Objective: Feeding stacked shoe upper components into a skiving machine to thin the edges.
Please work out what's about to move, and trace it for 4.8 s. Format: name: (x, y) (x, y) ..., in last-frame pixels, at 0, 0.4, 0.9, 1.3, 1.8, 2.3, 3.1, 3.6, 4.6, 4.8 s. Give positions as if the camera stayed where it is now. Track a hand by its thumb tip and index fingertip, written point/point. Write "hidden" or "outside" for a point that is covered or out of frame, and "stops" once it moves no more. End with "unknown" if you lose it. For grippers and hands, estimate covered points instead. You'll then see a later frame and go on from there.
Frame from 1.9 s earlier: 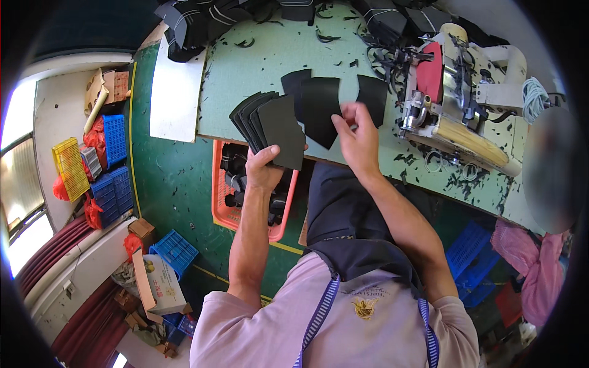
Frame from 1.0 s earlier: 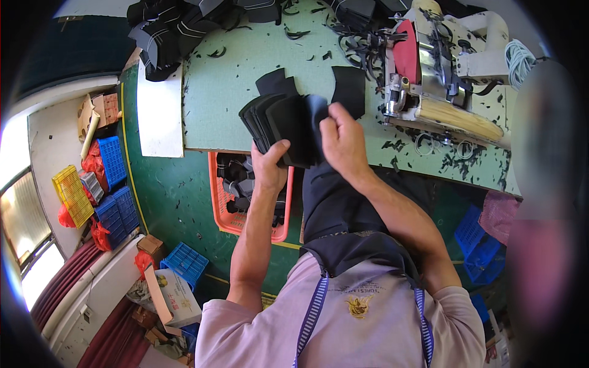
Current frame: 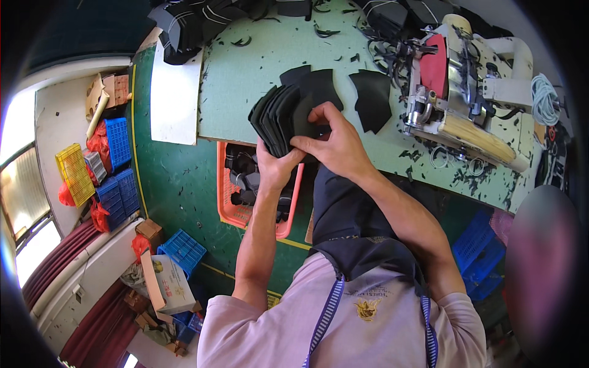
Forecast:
fanned stack of black shoe upper pieces: (281, 118) (293, 113) (295, 116) (294, 116) (279, 119) (291, 117) (290, 118) (297, 113) (297, 113) (291, 113)
single black shoe upper piece: hidden (328, 112) (346, 126) (388, 91) (388, 91) (388, 91) (388, 91) hidden hidden hidden
left hand: (300, 144)/(290, 123) (321, 145)/(313, 122) (313, 136)/(306, 113) (296, 128)/(293, 104) (305, 145)/(292, 130) (300, 137)/(299, 119) (307, 137)/(302, 124) (303, 124)/(299, 105) (305, 125)/(302, 108) (300, 125)/(294, 110)
right hand: (298, 140)/(313, 118) (320, 137)/(332, 118) (350, 123)/(348, 124) (355, 111)/(366, 93) (295, 135)/(313, 112) (313, 128)/(321, 115) (323, 123)/(329, 116) (334, 116)/(340, 102) (362, 99)/(377, 79) (328, 111)/(334, 108)

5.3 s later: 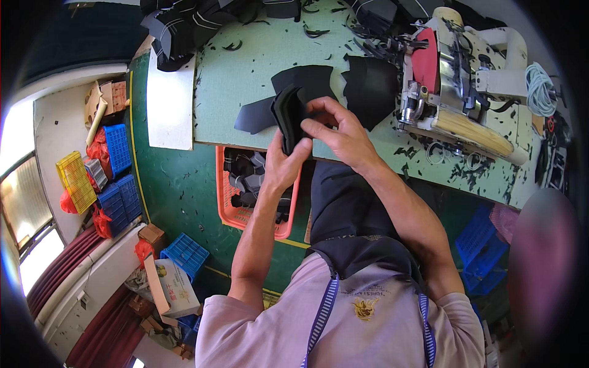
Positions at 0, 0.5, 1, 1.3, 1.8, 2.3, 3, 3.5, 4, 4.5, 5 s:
fanned stack of black shoe upper pieces: (290, 118) (292, 113) (263, 116) (291, 115) (300, 110) (255, 116) (279, 118) (297, 111) (309, 115) (548, 178) hidden
single black shoe upper piece: (255, 116) (255, 116) (255, 116) (255, 116) (255, 116) (255, 116) (255, 116) (255, 116) (255, 116) (269, 113) (295, 99)
left hand: (306, 137)/(298, 123) (299, 121)/(301, 112) (284, 126)/(279, 118) (309, 142)/(300, 126) (296, 121)/(297, 108) (259, 122)/(261, 112) (286, 132)/(286, 121) (297, 124)/(296, 110) (315, 132)/(315, 120) (259, 124)/(238, 103) (275, 111)/(273, 107)
right hand: (305, 124)/(310, 113) (322, 120)/(330, 105) (320, 100)/(334, 89) (290, 134)/(305, 112) (371, 87)/(377, 76) (312, 114)/(319, 110) (298, 120)/(310, 101) (333, 114)/(337, 104) (327, 125)/(328, 117) (551, 191)/(563, 179) (509, 124)/(508, 112)

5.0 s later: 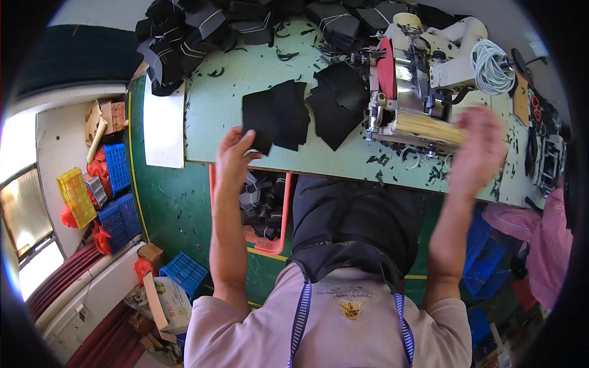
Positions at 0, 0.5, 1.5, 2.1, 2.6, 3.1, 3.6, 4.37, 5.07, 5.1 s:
stack of black shoe upper panels: (289, 112) (266, 103) (344, 144) (373, 140) (386, 135) (392, 135) (398, 135) (401, 134) stops
left hand: (252, 133)/(251, 130) (271, 117)/(244, 111) (360, 140)/(356, 85) (395, 114)/(384, 102) (399, 104)/(386, 98) (400, 106)/(389, 96) stops
right hand: (470, 112)/(469, 100) (275, 138)/(283, 116) (379, 158)/(361, 134) (407, 157)/(398, 148) (422, 149)/(414, 138) (422, 153)/(422, 139) (427, 155)/(426, 140) (431, 155)/(432, 137) (427, 160)/(428, 142) (429, 160)/(429, 141)

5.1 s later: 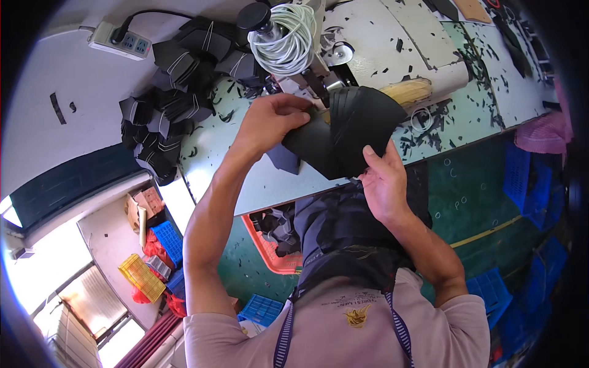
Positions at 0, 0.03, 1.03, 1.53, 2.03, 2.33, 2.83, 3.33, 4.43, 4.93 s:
stack of black shoe upper panels: (344, 132) (345, 133) (333, 169) (330, 199) (320, 140) (336, 134) (338, 130) (346, 127) (350, 124) (353, 116)
left hand: (315, 110)/(311, 106) (313, 110)/(309, 107) (328, 189)/(317, 152) (314, 183)/(311, 174) (307, 113)/(303, 112) (312, 114)/(312, 111) (311, 113)/(308, 111) (317, 111)/(309, 107) (316, 116)/(313, 111) (313, 114)/(309, 105)
right hand: (368, 147)/(369, 125) (368, 147)/(369, 124) (356, 181)/(365, 144) (348, 205)/(343, 187) (355, 130)/(348, 129) (373, 130)/(370, 123) (375, 132)/(376, 121) (385, 130)/(386, 117) (389, 129)/(391, 115) (390, 126)/(392, 113)

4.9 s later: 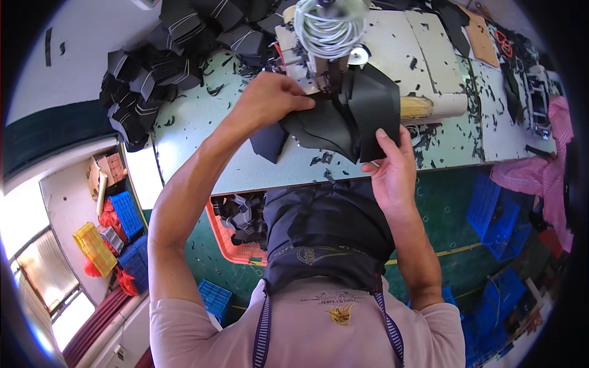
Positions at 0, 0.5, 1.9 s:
stack of black shoe upper panels: (348, 116) (353, 114) (299, 137)
left hand: (308, 105)/(304, 96) (312, 100)/(306, 100) (303, 123)/(297, 117)
right hand: (384, 133)/(387, 121) (386, 134)/(388, 124) (353, 113)/(360, 111)

